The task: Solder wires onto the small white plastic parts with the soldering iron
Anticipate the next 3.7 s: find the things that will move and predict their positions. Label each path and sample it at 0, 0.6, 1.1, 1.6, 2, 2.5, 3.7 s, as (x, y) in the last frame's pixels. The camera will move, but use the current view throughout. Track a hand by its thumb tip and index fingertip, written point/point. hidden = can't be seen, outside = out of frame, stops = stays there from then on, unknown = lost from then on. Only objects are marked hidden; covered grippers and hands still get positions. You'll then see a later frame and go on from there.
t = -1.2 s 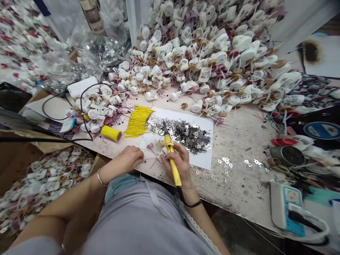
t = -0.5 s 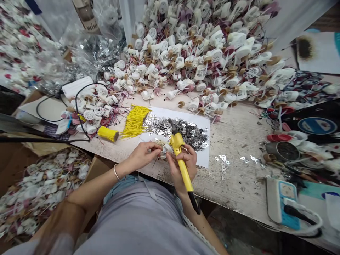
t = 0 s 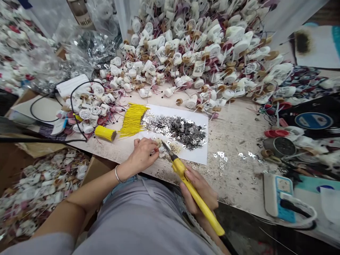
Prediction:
yellow soldering iron: (190, 186) (193, 197) (196, 182) (175, 160) (185, 166) (184, 166) (174, 156)
small white plastic part with wires: (159, 147) (166, 147) (165, 148) (157, 153) (155, 150) (155, 148) (159, 154)
left hand: (157, 152)/(157, 154) (158, 152)/(157, 155) (158, 152)/(156, 154) (151, 144)/(151, 145) (150, 137)/(151, 139) (151, 136)/(150, 139) (153, 137)/(150, 141)
right hand: (182, 182)/(186, 172) (185, 189)/(185, 180) (187, 178)/(201, 172) (169, 158)/(171, 152) (179, 165)/(179, 154) (178, 163)/(177, 154) (166, 154)/(168, 156)

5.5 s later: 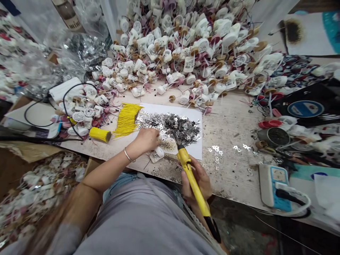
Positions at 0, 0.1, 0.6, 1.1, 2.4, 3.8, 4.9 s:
yellow soldering iron: (190, 174) (185, 169) (166, 159) (171, 149) (189, 193) (188, 172) (167, 159)
small white plastic part with wires: (157, 154) (158, 154) (155, 154) (158, 145) (160, 144) (160, 143) (151, 154)
left hand: (156, 140)/(156, 142) (154, 140)/(154, 144) (151, 135)/(153, 136) (155, 149)/(157, 150) (153, 148)/(153, 150) (152, 147)/(150, 152) (156, 156)/(161, 150)
right hand: (182, 172)/(188, 164) (177, 166)/(178, 164) (161, 157)/(161, 160) (164, 146)/(166, 148) (183, 188)/(190, 178) (179, 168)/(181, 161) (158, 156)/(160, 161)

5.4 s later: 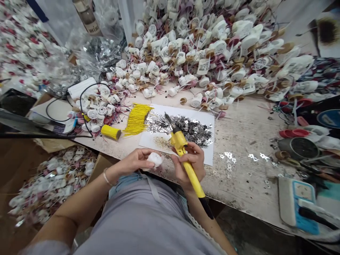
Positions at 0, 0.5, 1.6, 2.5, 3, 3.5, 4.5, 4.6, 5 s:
yellow soldering iron: (185, 160) (182, 156) (204, 167) (173, 158) (190, 153) (174, 152) (180, 157) (180, 155) (185, 157)
small white plastic part with wires: (173, 91) (173, 91) (165, 90) (162, 151) (169, 147) (166, 147) stops
right hand: (171, 156)/(177, 160) (173, 152)/(176, 156) (193, 158)/(196, 166) (168, 156)/(169, 157) (177, 147)/(185, 152) (172, 152)/(168, 149) (165, 155)/(173, 156) (166, 153)/(175, 154) (168, 153)/(178, 154)

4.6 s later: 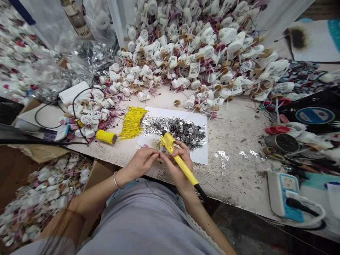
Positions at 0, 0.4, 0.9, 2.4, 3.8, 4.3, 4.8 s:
yellow soldering iron: (177, 157) (182, 159) (184, 167) (176, 154) (193, 183) (188, 181) (187, 176)
small white plastic part with wires: (163, 150) (164, 149) (164, 147) (164, 150) (159, 156) stops
left hand: (158, 155)/(160, 158) (157, 152)/(160, 157) (159, 153)/(160, 154) (158, 154)/(158, 153) (156, 145)/(155, 146) (157, 146)/(157, 148) (157, 146)/(157, 148)
right hand: (164, 156)/(172, 157) (166, 156)/(175, 157) (176, 163)/(178, 158) (171, 152)/(170, 154) (187, 179)/(189, 168) (183, 179)/(182, 168) (181, 173)/(182, 163)

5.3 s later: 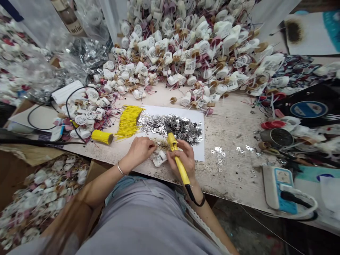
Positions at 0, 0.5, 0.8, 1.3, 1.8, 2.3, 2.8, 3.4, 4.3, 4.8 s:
yellow soldering iron: (176, 157) (176, 144) (181, 150) (193, 179) (189, 184) (188, 184) (178, 173) (169, 161) (177, 151) (176, 154)
small white plastic part with wires: (159, 158) (160, 158) (160, 158) (160, 158) (160, 158) (160, 158) (160, 158) (158, 158) (164, 146) (163, 148)
short yellow wire: hidden hidden (133, 128) (162, 144) (165, 144) (165, 144) (162, 142) (156, 139) hidden hidden
left hand: (155, 146)/(154, 148) (137, 130)/(138, 130) (132, 125)/(133, 128) (157, 142)/(159, 145) (162, 142)/(163, 144) (162, 142)/(161, 145) (159, 142)/(160, 141) (153, 139)/(155, 138) (158, 151)/(161, 149) (158, 151)/(161, 152)
right hand: (169, 153)/(170, 155) (173, 145)/(167, 142) (175, 149)/(173, 146) (186, 175)/(196, 167) (183, 178)/(185, 169) (183, 178)/(184, 169) unknown

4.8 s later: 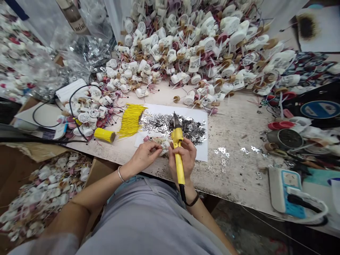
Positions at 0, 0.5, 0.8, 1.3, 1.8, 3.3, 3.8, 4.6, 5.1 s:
yellow soldering iron: (178, 153) (184, 170) (201, 201) (197, 203) (193, 202) (184, 158) (193, 168) (212, 173) (197, 162)
small white plastic part with wires: (190, 98) (190, 98) (190, 98) (190, 98) (190, 98) (190, 98) (190, 98) (188, 63) (164, 143)
left hand: (160, 149)/(162, 151) (157, 153)/(159, 155) (157, 153)/(158, 157) stops
right hand: (169, 149)/(170, 150) (176, 164)/(180, 157) (192, 192)/(192, 182) (189, 193)/(187, 182) (187, 194)/(181, 184) (175, 152)/(176, 156) (183, 158)/(184, 164) (199, 162)/(202, 170) (187, 154)/(190, 160)

